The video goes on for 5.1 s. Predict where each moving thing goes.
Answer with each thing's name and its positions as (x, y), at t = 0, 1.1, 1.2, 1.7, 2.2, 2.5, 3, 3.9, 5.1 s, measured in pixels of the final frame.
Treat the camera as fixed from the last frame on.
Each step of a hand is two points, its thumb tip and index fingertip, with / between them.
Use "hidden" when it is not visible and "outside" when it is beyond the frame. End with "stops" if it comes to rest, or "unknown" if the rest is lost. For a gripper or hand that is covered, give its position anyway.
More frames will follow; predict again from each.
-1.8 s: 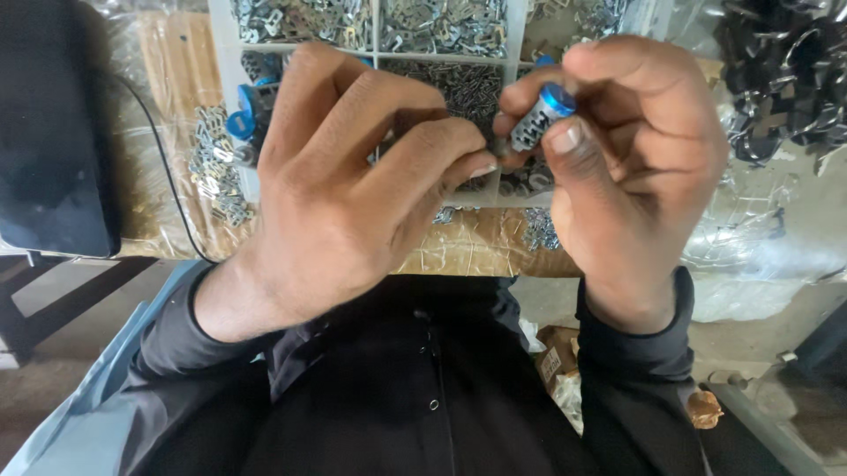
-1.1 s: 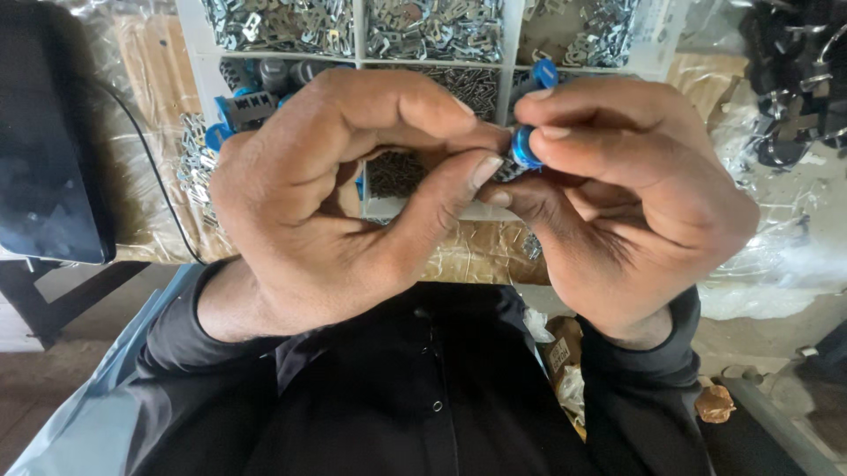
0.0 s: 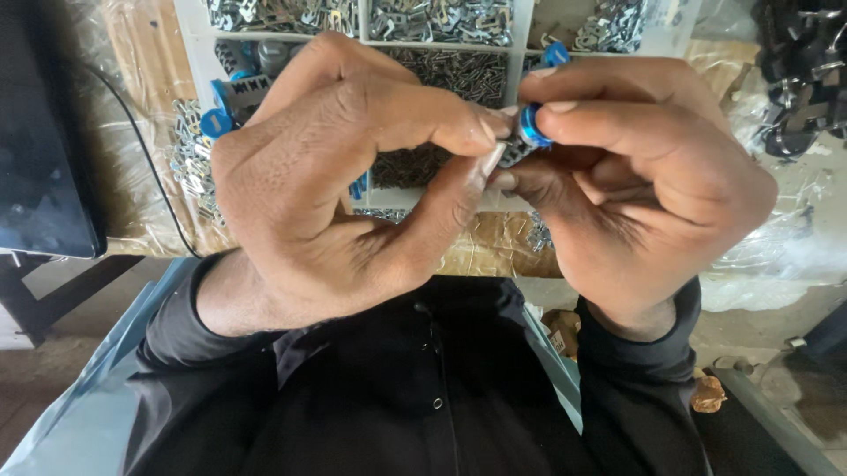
grey lock cylinder with blue cap: (524, 136) (512, 132) (510, 134) (517, 146) (505, 145) (543, 107) (536, 130) (539, 127) (498, 133)
left hand: (463, 144)/(463, 137) (461, 143)/(414, 111) (465, 139)/(413, 107) (470, 147)/(433, 136) (455, 154)/(398, 126) (508, 101)/(498, 80) (456, 158)/(450, 150) (456, 157)/(455, 140) (459, 153)/(447, 120)
right hand: (546, 136)/(562, 109) (516, 132)/(539, 103) (518, 130)/(534, 102) (514, 148)/(531, 115) (518, 145)/(522, 126) (528, 142)/(577, 76) (536, 147)/(579, 112) (524, 144)/(582, 98) (522, 142)/(519, 126)

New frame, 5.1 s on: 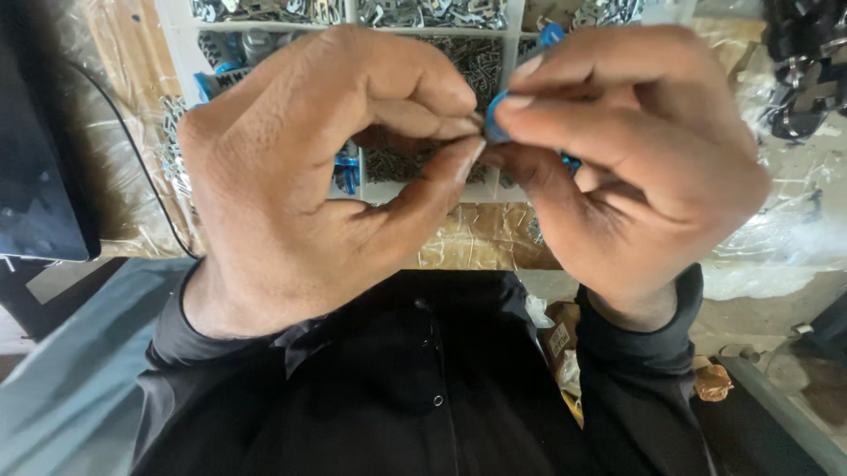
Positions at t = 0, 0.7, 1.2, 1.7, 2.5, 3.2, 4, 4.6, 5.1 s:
grey lock cylinder with blue cap: (495, 122) (591, 252) (492, 336) (512, 328) (692, 256) (513, 334) (487, 346) (524, 349) (508, 343)
left hand: (455, 144)/(440, 108) (293, 215)/(301, 169) outside (819, 102)/(830, 61) (444, 270)/(467, 268) (407, 271)/(435, 254) (447, 274)/(477, 245) (485, 274)/(509, 239) (488, 259)/(520, 221)
right hand: (520, 131)/(516, 114) (561, 283)/(622, 245) (479, 349)/(504, 328) (504, 343)/(532, 324) (661, 270)/(726, 238) (502, 353)/(530, 318) (478, 367)/(499, 335) (513, 369)/(541, 339) (502, 358)/(524, 332)

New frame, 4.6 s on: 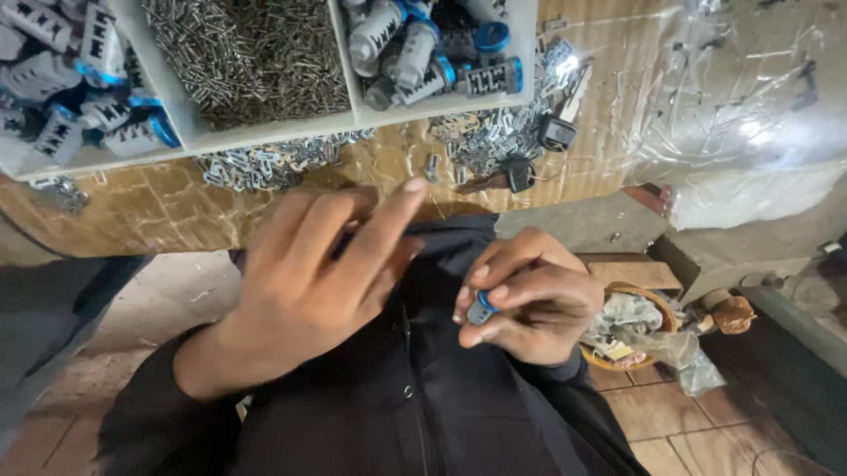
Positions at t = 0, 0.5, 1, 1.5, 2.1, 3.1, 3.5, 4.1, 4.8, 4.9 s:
grey lock cylinder with blue cap: (480, 308) (461, 303) (431, 282) (405, 284) (373, 287) (366, 308) (450, 296) (414, 278) (345, 288) (323, 320)
left hand: (418, 229)/(429, 182) (422, 211)/(443, 159) (331, 250)/(341, 243) (346, 311)/(347, 299) (231, 263)/(221, 247) (357, 321)/(352, 277) (348, 233)/(345, 188) (278, 258)/(265, 257) (312, 319)/(311, 309) (312, 335)/(288, 329)
right hand: (472, 331)/(497, 295) (457, 321)/(477, 289) (419, 315)/(446, 263) (370, 314)/(363, 281) (376, 319)/(376, 273) (381, 343)/(373, 297) (444, 328)/(460, 279) (408, 310)/(422, 261) (352, 331)/(348, 274) (337, 356)/(315, 300)

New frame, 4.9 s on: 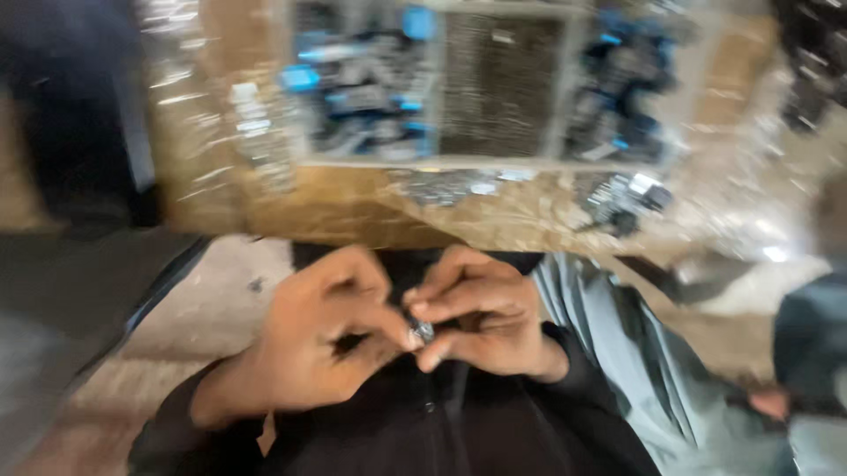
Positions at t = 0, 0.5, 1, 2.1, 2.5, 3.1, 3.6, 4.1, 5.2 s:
grey lock cylinder with blue cap: (420, 328) (487, 322) (478, 308) (511, 296) (497, 298) (578, 319) (571, 325) (580, 336) (494, 314)
left hand: (419, 337)/(411, 325) (369, 255)/(342, 186) (355, 226)/(361, 225) (506, 299)/(501, 287) (494, 301)/(492, 290) (544, 231)/(586, 170) (506, 237)/(528, 216) (498, 254)/(528, 231) (464, 334)/(496, 324)
right hand: (425, 363)/(418, 308) (492, 356)/(490, 301) (475, 333)/(489, 287) (500, 331)/(520, 278) (489, 333)/(505, 280) (578, 355)/(594, 307) (569, 358)/(584, 313) (576, 367)/(596, 325) (485, 354)/(500, 304)

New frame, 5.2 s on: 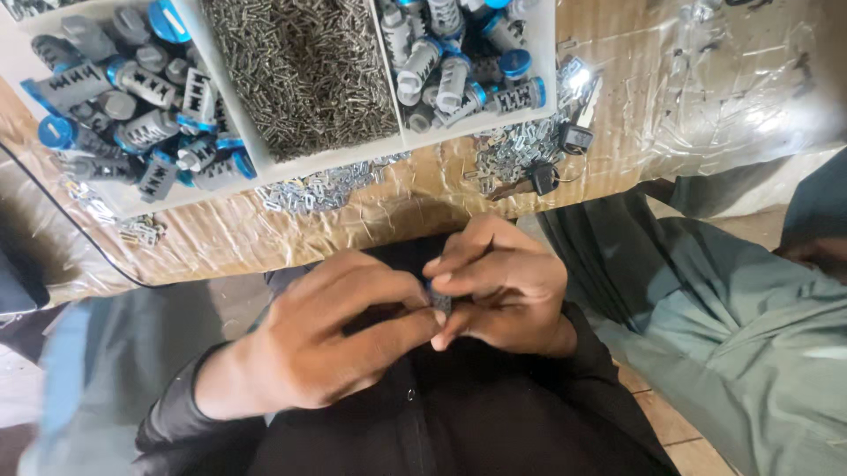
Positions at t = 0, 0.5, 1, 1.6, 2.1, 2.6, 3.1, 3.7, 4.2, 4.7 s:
grey lock cylinder with blue cap: (439, 300) (482, 294) (529, 290) (464, 291) (485, 304) (470, 299) (474, 287) (458, 278) (470, 283) (555, 207)
black-headed keys on a ring: (560, 157) (560, 157) (560, 157) (560, 157) (560, 157) (560, 157) (560, 157) (560, 157) (560, 157) (488, 242)
left hand: (404, 331)/(423, 319) (468, 338)/(496, 315) (426, 232)/(439, 206) (426, 282)/(430, 278) (357, 238)/(374, 198) (411, 234)/(406, 186) (373, 261)/(392, 244) (438, 295)/(436, 280) (442, 286)/(446, 249) (473, 225)/(480, 185)
right hand: (439, 343)/(442, 288) (484, 340)/(477, 279) (536, 328)/(530, 269) (463, 324)/(473, 267) (483, 336)/(489, 285) (468, 333)/(475, 285) (466, 321)/(479, 269) (450, 316)/(461, 256) (480, 308)/(480, 260) (550, 208)/(547, 190)

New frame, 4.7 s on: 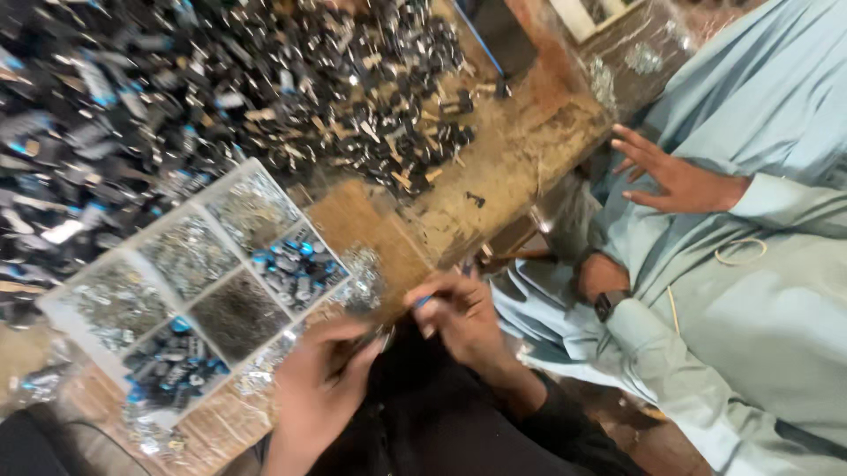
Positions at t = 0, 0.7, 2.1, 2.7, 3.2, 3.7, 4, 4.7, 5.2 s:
grey lock cylinder with blue cap: (423, 309) (333, 414) (320, 263) (294, 277) (288, 281) (297, 289) (296, 289) (294, 303) (294, 285)
black-headed keys on a ring: (364, 345) (299, 460) hidden hidden hidden hidden hidden hidden hidden
left hand: (364, 343)/(350, 320) (319, 437)/(312, 431) (255, 314)/(253, 308) (263, 321)/(249, 312) (256, 319)/(236, 308) (254, 338)/(246, 320) (255, 297)/(245, 287) (274, 314)/(259, 308) (264, 301)/(250, 299)
right hand: (421, 312)/(413, 303) (338, 406)/(326, 376) (329, 259)/(307, 248) (300, 303)/(286, 262) (291, 302)/(287, 263) (304, 314)/(299, 272) (303, 312)/(298, 272) (295, 328)/(293, 289) (298, 312)/(291, 272)

